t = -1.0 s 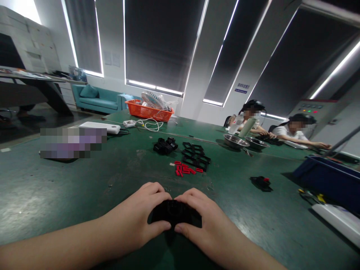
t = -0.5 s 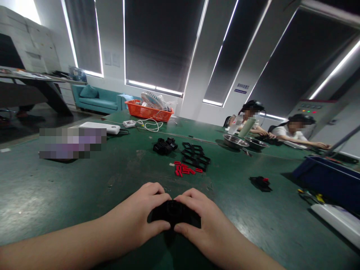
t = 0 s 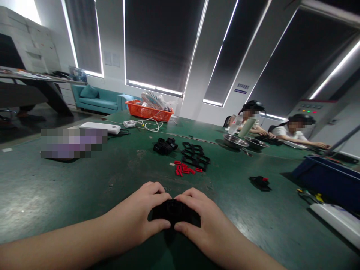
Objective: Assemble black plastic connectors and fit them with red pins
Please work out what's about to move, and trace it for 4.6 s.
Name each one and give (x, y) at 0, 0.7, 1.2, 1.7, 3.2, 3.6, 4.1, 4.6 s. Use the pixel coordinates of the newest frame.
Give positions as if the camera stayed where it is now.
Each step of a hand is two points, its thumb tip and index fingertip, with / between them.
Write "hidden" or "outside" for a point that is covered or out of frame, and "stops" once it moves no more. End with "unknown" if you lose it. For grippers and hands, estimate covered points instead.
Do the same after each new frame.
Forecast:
right hand: (179, 226)/(171, 213) (178, 226)/(169, 209) (177, 225)/(170, 209) (177, 225)/(169, 207) (175, 225)/(170, 205) (177, 225)/(171, 205) (177, 225)/(171, 203) (176, 225)/(170, 207)

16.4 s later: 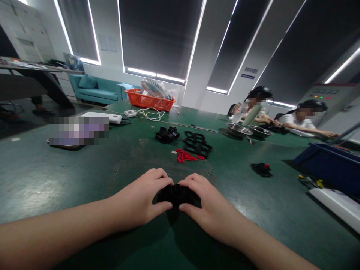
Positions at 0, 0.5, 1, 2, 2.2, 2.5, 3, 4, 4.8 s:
red pin: hidden hidden hidden hidden hidden hidden hidden (191, 174) (192, 182)
right hand: (182, 207)/(175, 191) (182, 207)/(175, 190) (182, 207)/(176, 190) (187, 193)/(180, 178) (190, 179)/(186, 176) (191, 175)/(188, 173) (191, 173)/(189, 174) (192, 182)/(186, 170) (193, 185)/(184, 177)

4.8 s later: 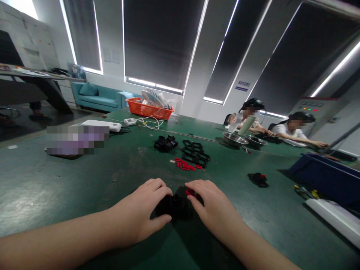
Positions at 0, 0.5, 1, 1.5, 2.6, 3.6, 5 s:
red pin: (190, 192) (190, 193) (190, 192) (190, 206) (194, 198) (186, 198) (185, 198)
right hand: (191, 195)/(182, 187) (191, 196)/(181, 186) (192, 197)/(181, 185) (191, 194)/(185, 193) (194, 202)/(190, 196) (185, 205)/(182, 194) (183, 204)/(184, 195)

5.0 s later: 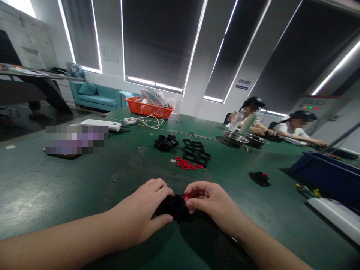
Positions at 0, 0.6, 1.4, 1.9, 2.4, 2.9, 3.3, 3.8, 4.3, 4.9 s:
right hand: (185, 205)/(185, 195) (186, 211)/(181, 198) (182, 206)/(179, 197) (181, 204)/(178, 195) (182, 204)/(177, 198) (178, 204)/(178, 198) (178, 204)/(174, 193) stops

